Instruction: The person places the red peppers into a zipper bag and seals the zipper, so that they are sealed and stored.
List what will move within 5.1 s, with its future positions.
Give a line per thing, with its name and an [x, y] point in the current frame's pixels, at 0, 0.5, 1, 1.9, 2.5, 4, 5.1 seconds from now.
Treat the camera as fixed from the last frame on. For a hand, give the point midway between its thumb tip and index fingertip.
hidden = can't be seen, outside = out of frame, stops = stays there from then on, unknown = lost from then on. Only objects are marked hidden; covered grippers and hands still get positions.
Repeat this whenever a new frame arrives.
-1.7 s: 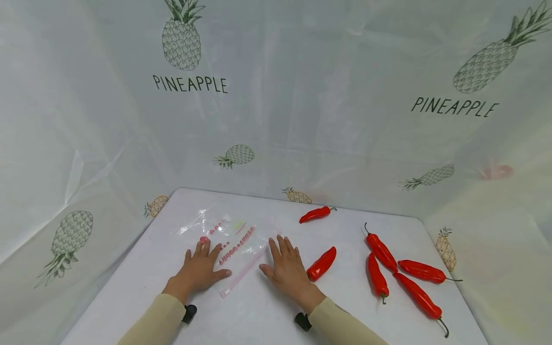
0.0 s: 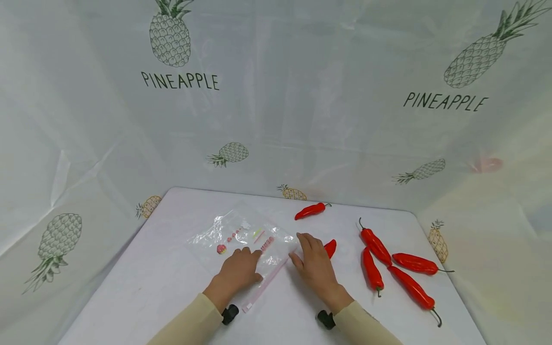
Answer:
clear zipper bag: [243, 252] [242, 250] [241, 250] [235, 248] [228, 250] stops
red pepper: [327, 253] [327, 253] [327, 253] [321, 258] [318, 252] [311, 246] [302, 229]
left hand: [260, 271] [290, 270] [283, 269] [275, 252] [268, 246] [258, 240] [261, 237]
right hand: [295, 248] [320, 251] [324, 254] [328, 254] [325, 252] [320, 244] [316, 229]

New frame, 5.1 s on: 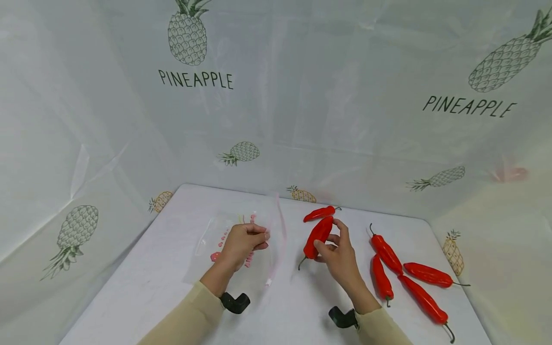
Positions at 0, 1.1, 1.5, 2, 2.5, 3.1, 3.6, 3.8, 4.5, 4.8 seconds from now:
clear zipper bag: [237, 249] [250, 253] [253, 256] [253, 257] [255, 256] [256, 253] [261, 262] [262, 260] [266, 254] [266, 253]
red pepper: [317, 237] [291, 236] [296, 232] [296, 234] [291, 236] [286, 237] [291, 243] [292, 244] [262, 243] [251, 242]
left hand: [270, 238] [279, 235] [279, 240] [281, 242] [280, 238] [270, 230] [280, 244] [277, 240] [274, 237] [274, 236]
right hand: [326, 233] [296, 231] [301, 228] [301, 229] [294, 233] [289, 236] [293, 237] [294, 238] [297, 236] [313, 228]

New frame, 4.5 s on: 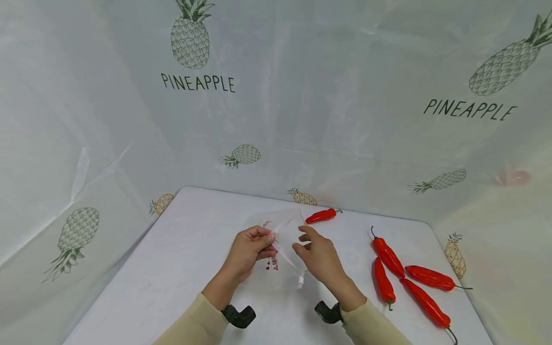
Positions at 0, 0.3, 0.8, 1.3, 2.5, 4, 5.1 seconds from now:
clear zipper bag: [267, 257] [268, 255] [264, 259] [262, 259] stops
red pepper: [264, 245] [252, 245] [231, 244] [228, 246] [226, 248] stops
red pepper: [383, 282] [383, 282] [383, 282] [383, 282] [364, 268] [342, 236] [327, 220]
right hand: [298, 238] [315, 230] [363, 233] [399, 263] [370, 268] [352, 233] [337, 218]

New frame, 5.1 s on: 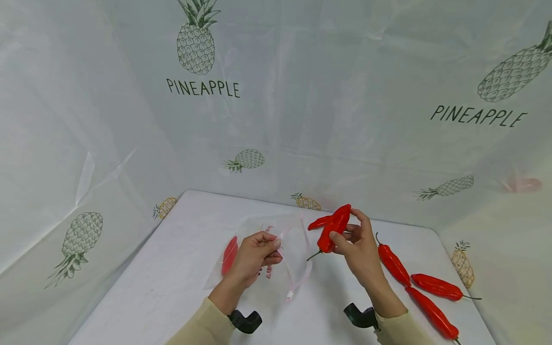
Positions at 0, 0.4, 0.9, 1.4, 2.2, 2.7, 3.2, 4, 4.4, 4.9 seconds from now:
red pepper: [334, 229] [317, 236] [304, 246] [301, 247] [298, 252] [273, 246] [246, 239] stops
right hand: [342, 224] [326, 231] [309, 241] [304, 243] [303, 247] [302, 248] [304, 247] [346, 236] [364, 236] [389, 242]

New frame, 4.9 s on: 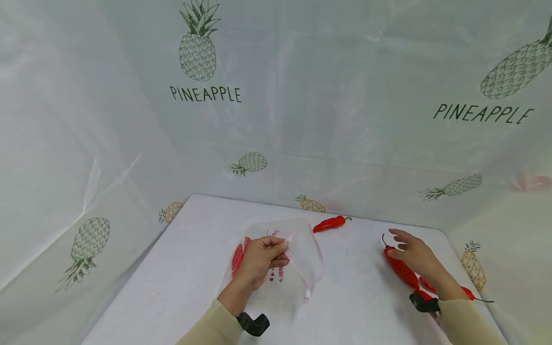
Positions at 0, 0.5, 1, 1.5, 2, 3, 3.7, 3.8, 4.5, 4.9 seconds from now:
red pepper: [401, 267] [401, 267] [401, 267] [384, 264] [366, 255] [342, 251] [319, 251] [315, 254] [298, 270] [296, 272]
right hand: [395, 244] [407, 250] [402, 255] [389, 256] [373, 248] [350, 242] [329, 243] [324, 246] [305, 260] [302, 263]

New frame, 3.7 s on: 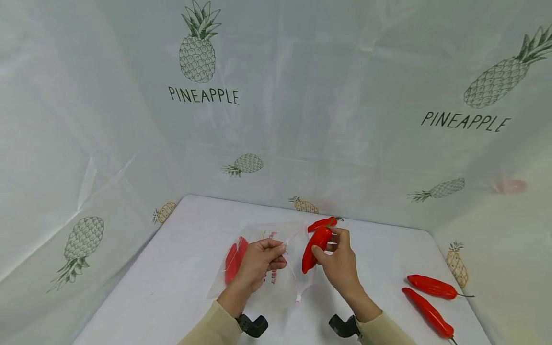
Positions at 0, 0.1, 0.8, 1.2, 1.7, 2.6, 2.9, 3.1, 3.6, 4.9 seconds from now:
red pepper: [315, 248] [311, 251] [295, 266] [292, 269] [294, 266] [267, 277] [264, 279] stops
right hand: [323, 242] [318, 245] [300, 258] [297, 262] [297, 259] [298, 256] [298, 255] [299, 254] [303, 250] [413, 272]

